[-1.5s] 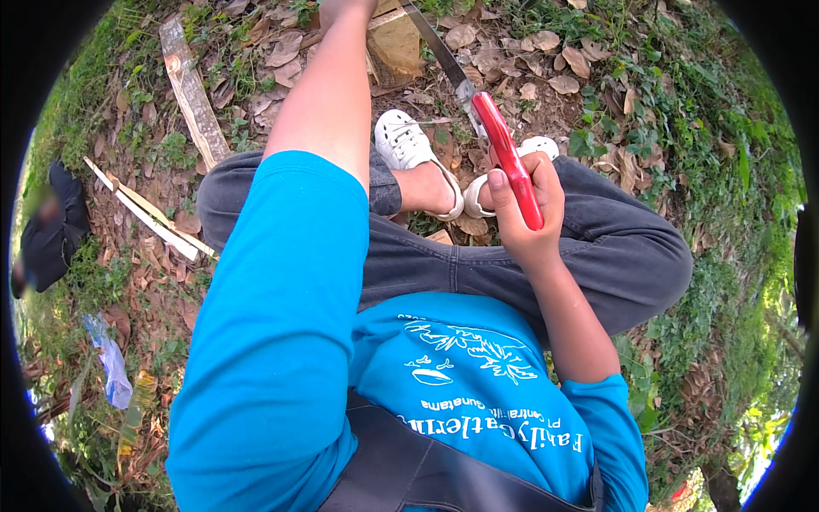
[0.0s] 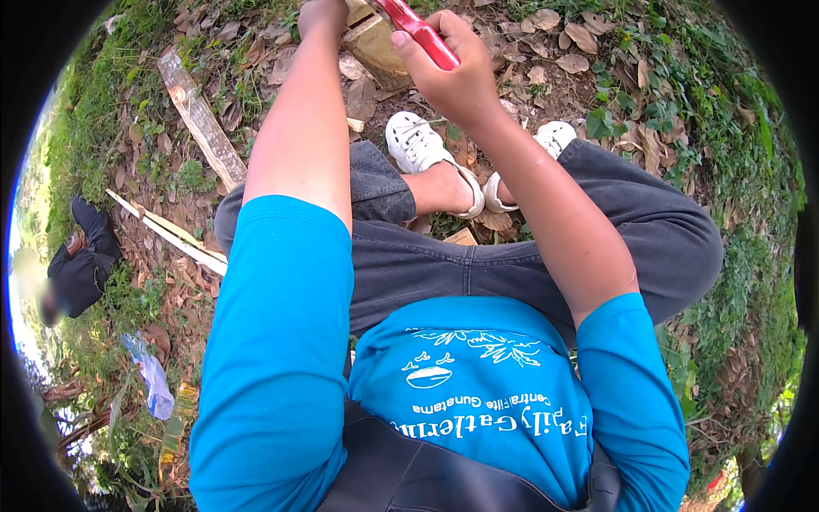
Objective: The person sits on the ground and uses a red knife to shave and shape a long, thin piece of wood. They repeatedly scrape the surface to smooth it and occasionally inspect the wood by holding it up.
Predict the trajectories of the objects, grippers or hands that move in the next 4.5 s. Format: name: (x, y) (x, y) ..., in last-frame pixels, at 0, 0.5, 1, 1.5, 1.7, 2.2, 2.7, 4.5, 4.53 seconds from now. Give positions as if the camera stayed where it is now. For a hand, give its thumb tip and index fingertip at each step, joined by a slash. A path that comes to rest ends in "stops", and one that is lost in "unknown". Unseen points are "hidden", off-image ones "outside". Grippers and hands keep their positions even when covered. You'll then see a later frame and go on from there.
red-handled hand saw: (395, 10) (422, 5) (398, 9) (394, 14) (397, 17) (418, 53) (421, 41) (398, 40) (398, 40)
long thin pale wood strip: (360, 12) (360, 7) (367, 12) (371, 12) (373, 12) (375, 13) (380, 11) hidden hidden
left hand: (325, 9)/(324, 10) (318, 18)/(318, 15) (332, 24)/(331, 18) (334, 11)/(337, 12) (337, 10)/(341, 12) (332, 7)/(335, 8) (332, 3)/(335, 7) (327, 8)/(323, 6) (327, 10)/(322, 7)
right hand: (392, 37)/(415, 43) (418, 26)/(434, 35) (403, 50)/(426, 56) (399, 57)/(424, 61) (403, 63)/(430, 70) (425, 108)/(449, 120) (430, 94)/(451, 102) (407, 97)/(436, 102) (406, 95)/(435, 101)

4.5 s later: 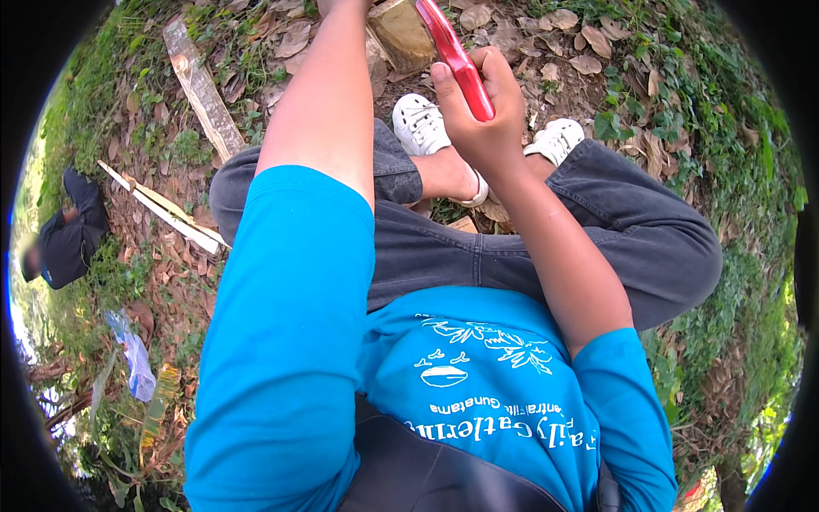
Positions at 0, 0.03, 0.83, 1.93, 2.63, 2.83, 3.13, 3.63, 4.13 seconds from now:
red-handled hand saw: (430, 15) (430, 15) (461, 34) outside (446, 3) outside (448, 32) (452, 38) (449, 41)
long thin pale wood strip: hidden hidden outside outside outside outside (390, 2) outside outside
right hand: (433, 72)/(460, 82) (432, 71)/(460, 80) (469, 100)/(492, 108) (419, 17)/(442, 25) (443, 39)/(463, 48) (436, 48)/(458, 53) (455, 88)/(477, 95) stops

